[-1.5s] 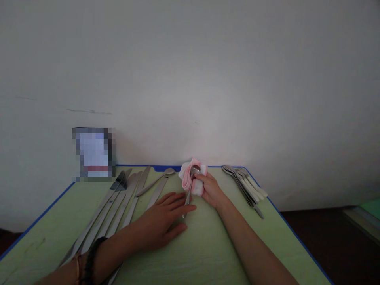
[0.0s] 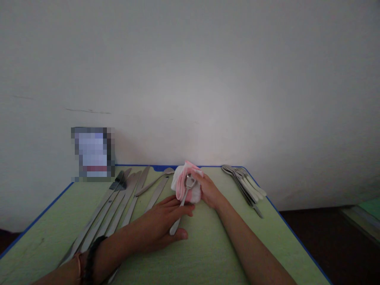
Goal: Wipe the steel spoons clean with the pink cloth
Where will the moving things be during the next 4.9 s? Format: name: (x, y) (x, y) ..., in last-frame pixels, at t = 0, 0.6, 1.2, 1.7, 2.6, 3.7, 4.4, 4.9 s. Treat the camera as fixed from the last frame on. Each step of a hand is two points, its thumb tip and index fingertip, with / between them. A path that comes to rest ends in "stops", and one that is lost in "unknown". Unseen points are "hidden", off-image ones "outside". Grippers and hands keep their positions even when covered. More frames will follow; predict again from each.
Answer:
steel spoon: (183, 202) (183, 200) (180, 197) (177, 196) (178, 197) (176, 193) (180, 198) (177, 194)
pink and white striped cloth: (187, 183) (188, 183) (186, 184) (186, 183) (189, 179) (187, 179) (187, 182) (192, 175)
left hand: (188, 236)/(193, 216) (188, 246)/(185, 225) (183, 215)/(178, 223) (176, 210)/(162, 225) (179, 209)/(168, 224) (181, 212)/(172, 223) (181, 221)/(171, 230) (182, 211)/(173, 221)
right hand: (191, 171)/(187, 172) (199, 163)/(185, 172) (195, 168)/(191, 171) (192, 174)/(189, 174) (202, 162)/(189, 165) (203, 163)/(189, 165) (201, 163)/(186, 166) (208, 162)/(194, 162)

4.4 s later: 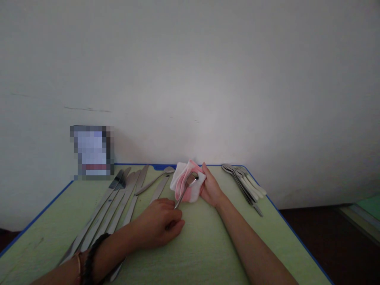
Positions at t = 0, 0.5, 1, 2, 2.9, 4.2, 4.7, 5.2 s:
pink and white striped cloth: (188, 181) (192, 174) (186, 182) (186, 182) (186, 182) (188, 184) (189, 180) (192, 175)
left hand: (181, 220)/(171, 229) (182, 210)/(173, 220) (182, 217)/(173, 225) (181, 216)/(185, 213) (181, 216)/(181, 219) (184, 214)/(183, 218) (184, 213)/(184, 217) (181, 210)/(184, 214)
right hand: (201, 162)/(186, 165) (209, 161)/(194, 161) (194, 169)/(189, 172) (194, 168)/(188, 168) (194, 168)/(188, 169) (194, 171)/(189, 171) (199, 167)/(196, 168) (211, 159)/(194, 161)

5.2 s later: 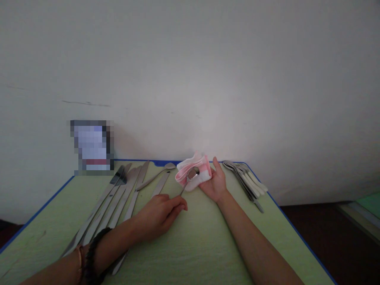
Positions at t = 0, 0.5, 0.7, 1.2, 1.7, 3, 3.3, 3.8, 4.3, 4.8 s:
steel spoon: (182, 192) (183, 192) (183, 192) (181, 193) (181, 192) (187, 195) (190, 188) (187, 184) stops
pink and white striped cloth: (193, 171) (189, 179) (190, 178) (189, 178) (187, 178) (188, 177) (190, 175) (187, 171) stops
left hand: (182, 206)/(185, 210) (183, 207)/(186, 211) (183, 208)/(185, 212) (184, 209)/(185, 213) (183, 209)/(186, 212) (187, 233)/(200, 216) (188, 235)/(201, 215) (188, 240)/(201, 210) (186, 235)/(195, 204) (187, 235)/(196, 204)
right hand: (212, 156)/(195, 157) (197, 165)/(192, 167) (200, 160)/(192, 162) (193, 172)/(190, 169) (198, 163)/(191, 167) (191, 168)/(189, 172) (194, 166)/(191, 169) (189, 164)/(187, 165) (188, 163)/(187, 164) (186, 162)/(185, 162)

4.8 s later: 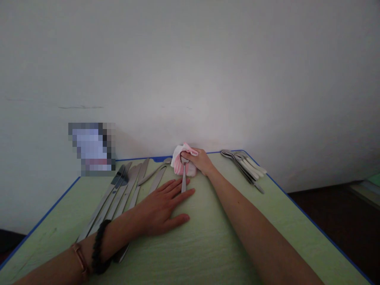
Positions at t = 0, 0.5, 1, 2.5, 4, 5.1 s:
steel spoon: (184, 173) (185, 172) (186, 170) (189, 176) (186, 172) (189, 184)
pink and white striped cloth: (184, 161) (185, 158) (185, 158) (191, 168) (188, 166) (188, 164)
left hand: (188, 218)/(195, 191) (188, 216)/(196, 190) (187, 215)/(196, 188) (190, 211)/(194, 190) (183, 199)/(194, 192) (187, 214)/(201, 201)
right hand: (182, 154)/(182, 155) (183, 152)/(182, 154) (185, 151)/(183, 153) (195, 159)/(192, 162) (191, 157)/(189, 160) (191, 162)/(189, 158)

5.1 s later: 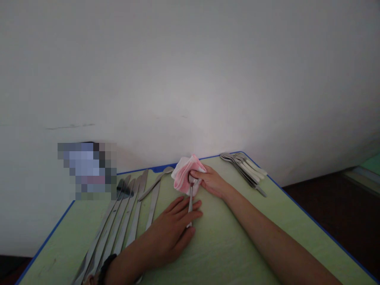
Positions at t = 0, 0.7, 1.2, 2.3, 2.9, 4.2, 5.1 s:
steel spoon: (191, 196) (188, 190) (188, 189) (190, 193) (190, 193) (188, 194) (179, 185)
left hand: (192, 230)/(205, 213) (192, 223)/(201, 203) (191, 223)/(199, 200) (193, 227)/(202, 208) (193, 227)/(202, 209) (191, 227)/(202, 209) (177, 192)/(179, 183)
right hand: (191, 173)/(189, 168) (195, 164)/(191, 162) (195, 163)/(190, 163) (191, 174)/(189, 167) (191, 173)/(189, 167) (191, 171)/(188, 168) (196, 160)/(191, 162)

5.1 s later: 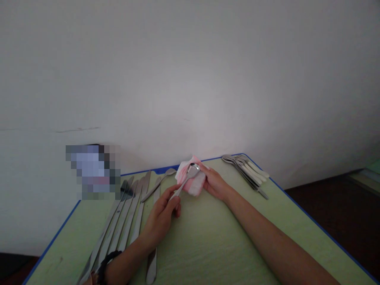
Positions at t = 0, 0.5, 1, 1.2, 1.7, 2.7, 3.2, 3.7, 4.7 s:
steel spoon: (181, 186) (180, 187) (178, 185) (181, 186) (185, 190) (192, 196) (190, 195) (191, 195) (182, 190)
pink and white striped cloth: (191, 176) (190, 176) (193, 177) (194, 177) (193, 180) (193, 182) (196, 183) (199, 186) (191, 178)
left hand: (179, 193)/(181, 184) (177, 193)/(180, 183) (179, 199)/(179, 180) (181, 204)/(181, 180) (186, 210)/(190, 188) (189, 212)/(196, 206) (183, 203)/(191, 202) (183, 203)/(191, 202) (182, 197)/(185, 184)
right hand: (197, 162)/(193, 163) (196, 164)/(191, 162) (202, 159)/(192, 166) (199, 160)/(192, 166) (198, 162)/(191, 168) (199, 160)/(192, 169) (199, 160)/(194, 169) (197, 162)/(195, 173) (207, 158)/(193, 166)

